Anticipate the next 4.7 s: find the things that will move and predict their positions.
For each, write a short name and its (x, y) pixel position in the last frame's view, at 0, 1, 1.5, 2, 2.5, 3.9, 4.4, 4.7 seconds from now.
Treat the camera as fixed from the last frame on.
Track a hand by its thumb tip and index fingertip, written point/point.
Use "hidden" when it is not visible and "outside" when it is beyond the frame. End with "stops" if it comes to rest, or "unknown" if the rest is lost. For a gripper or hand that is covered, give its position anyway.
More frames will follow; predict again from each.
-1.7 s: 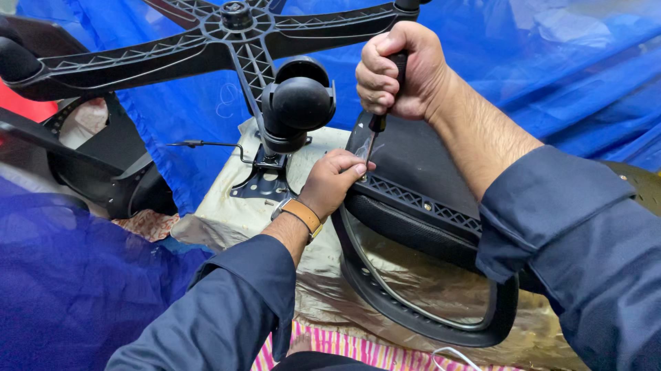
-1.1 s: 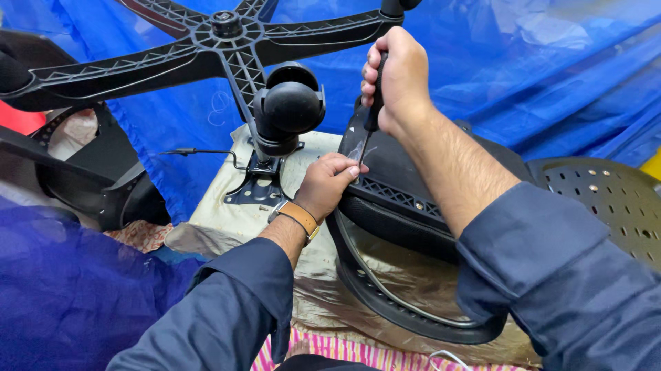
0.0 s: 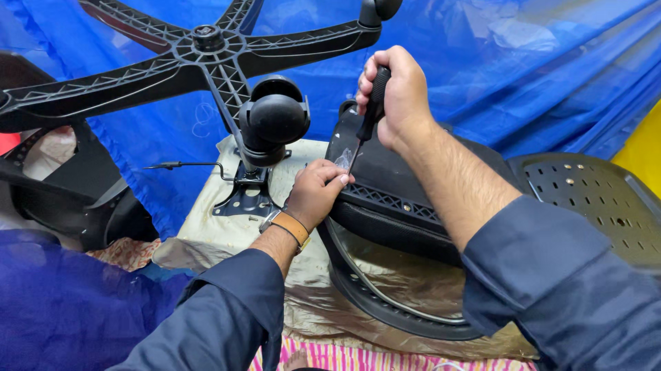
black-handled screwdriver: (369, 122) (351, 124) (357, 121) (382, 124) (380, 120) (358, 116) (357, 123) (378, 130)
left hand: (345, 179)/(349, 178) (347, 180)/(347, 178) (347, 179)/(344, 180) (347, 180)/(346, 179) (347, 180)/(348, 178) (344, 177)/(346, 176) (340, 186)/(347, 177) (349, 192)/(351, 177)
right hand: (381, 54)/(375, 75) (342, 53)/(355, 82) (357, 59)/(349, 78) (411, 60)/(421, 78) (410, 53)/(414, 76) (365, 44)/(366, 64) (360, 51)/(370, 85) (398, 61)/(400, 91)

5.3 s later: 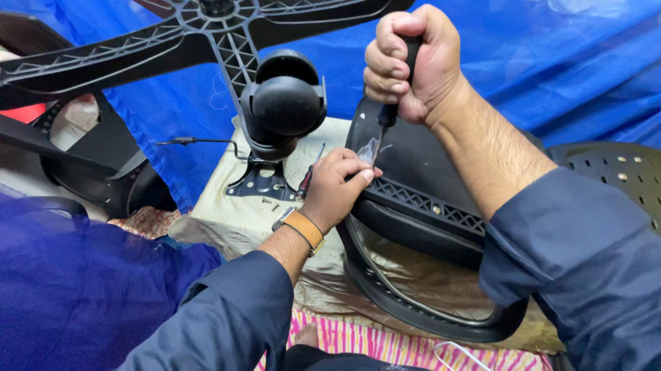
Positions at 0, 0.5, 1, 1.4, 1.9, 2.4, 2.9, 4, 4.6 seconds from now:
black-handled screwdriver: (390, 106) (393, 117) (388, 116) (412, 118) (402, 123) (412, 125) (395, 113) (396, 124) (394, 121)
left hand: (371, 173)/(375, 171) (370, 175)/(373, 178) (367, 176)/(373, 179) (366, 175)/(372, 175) (378, 195)/(377, 165) (370, 187)/(374, 180) (371, 178)/(376, 177) stops
right hand: (404, 17)/(412, 57) (409, 28)/(401, 59) (392, 38)/(409, 63) (452, 40)/(441, 54) (423, 34)/(410, 47) (454, 49)/(436, 67) (411, 23)/(395, 38) (416, 26)/(416, 61) (401, 34)/(418, 71)

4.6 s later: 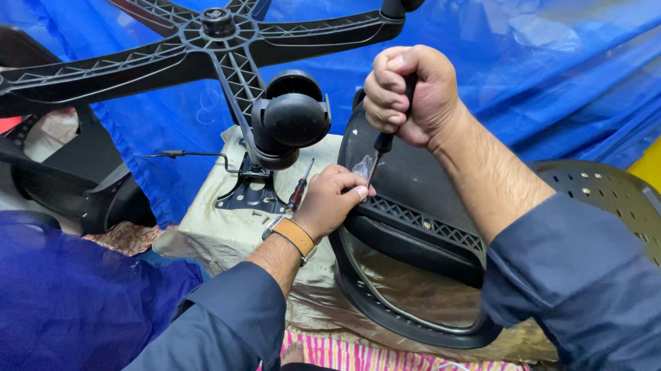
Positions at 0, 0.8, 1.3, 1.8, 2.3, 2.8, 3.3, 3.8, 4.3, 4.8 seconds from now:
left hand: (365, 192)/(369, 191) (363, 191)/(367, 192) (363, 192)/(368, 193) (368, 197)/(367, 191) (369, 196)/(366, 191) (367, 193)/(364, 188) (367, 193)/(364, 188) (364, 191)/(367, 189) (350, 190)/(364, 183) (346, 178)/(353, 181)
right hand: (394, 58)/(409, 90) (405, 77)/(386, 66) (412, 75)/(405, 90) (398, 85)/(375, 50) (396, 66)/(399, 72) (394, 62)/(387, 64) (377, 48)/(398, 81) (430, 56)/(422, 88) (388, 67)/(376, 69) (405, 53)/(400, 71)

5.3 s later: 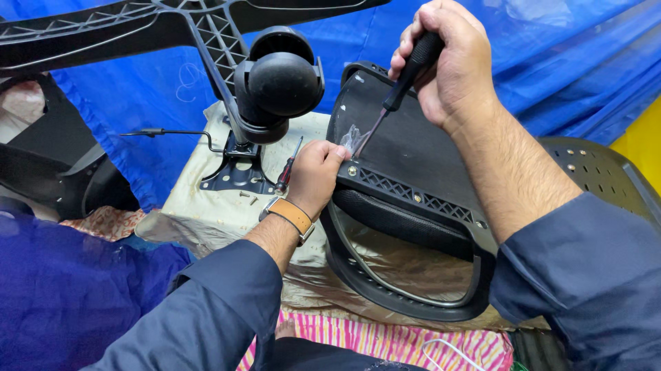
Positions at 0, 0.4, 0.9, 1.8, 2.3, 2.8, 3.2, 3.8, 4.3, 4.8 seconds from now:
black-handled screwdriver: (397, 95) (392, 98) (392, 98) (395, 102) (390, 102) (387, 101) (377, 105) (385, 102) (388, 99) (393, 105)
left hand: (341, 148)/(343, 156) (339, 143)/(345, 157) (343, 159)/(349, 159) (358, 167)/(356, 161) (357, 166)/(356, 160) (354, 166)/(358, 162) (353, 166)/(358, 163) (348, 164)/(357, 161) (346, 160)/(353, 159) (353, 160)/(358, 161)
right hand: (430, 13)/(422, 26) (415, 16)/(409, 35) (414, 9)/(407, 30) (412, 25)/(379, 18) (413, 15)/(423, 35) (406, 10)/(399, 33) (383, 31)/(394, 57) (409, 22)/(394, 33) (405, 38)/(399, 28) (404, 30)/(407, 41)

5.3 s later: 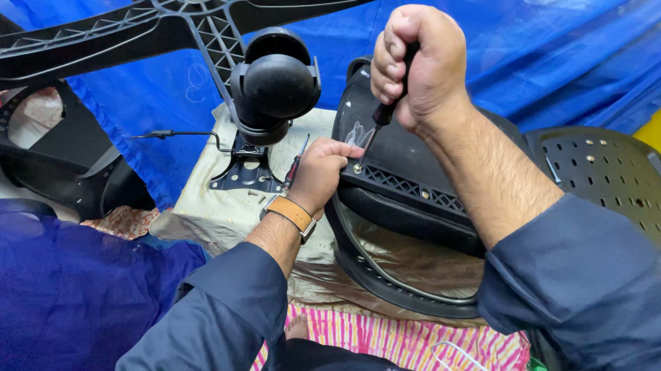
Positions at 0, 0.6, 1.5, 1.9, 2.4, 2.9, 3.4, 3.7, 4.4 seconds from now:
black-handled screwdriver: (386, 107) (384, 100) (376, 100) (371, 99) (373, 105) (383, 104) (381, 106) (381, 106) (386, 92)
left hand: (344, 162)/(360, 154) (362, 163)/(365, 156) (359, 163)/(365, 163) (358, 163)/(364, 166) (359, 163)/(365, 165) (358, 161)/(364, 166) (358, 161)/(365, 165) (357, 161)/(364, 166) (345, 154)/(357, 153)
right hand: (407, 18)/(406, 54) (400, 14)/(394, 36) outside/(389, 38) (364, 7)/outside (372, 13)/(404, 56) outside/(396, 47) (395, 14)/(416, 56) (399, 14)/(404, 49) outside/(401, 16)

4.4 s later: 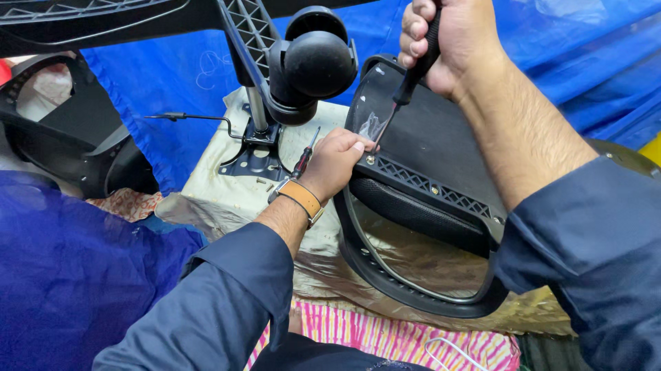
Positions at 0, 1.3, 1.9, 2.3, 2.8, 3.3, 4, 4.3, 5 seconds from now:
black-handled screwdriver: (408, 86) (407, 91) (398, 88) (387, 94) (396, 92) (426, 94) (400, 89) (394, 90) (424, 90)
left hand: (360, 145)/(371, 146) (368, 154)/(372, 152) (371, 158)/(374, 150) (373, 159)/(375, 153) (373, 158)/(372, 153) (375, 155)/(373, 152) (372, 156)/(372, 152) (371, 156)/(378, 154) (365, 152)/(375, 151)
right hand: outside/(431, 11) (423, 13)/(422, 49) outside/(427, 44) (388, 13)/(417, 50) (408, 7)/(434, 50) (474, 2)/(480, 50) (413, 7)/(416, 50) (410, 10)/(426, 54) (463, 10)/(470, 47)

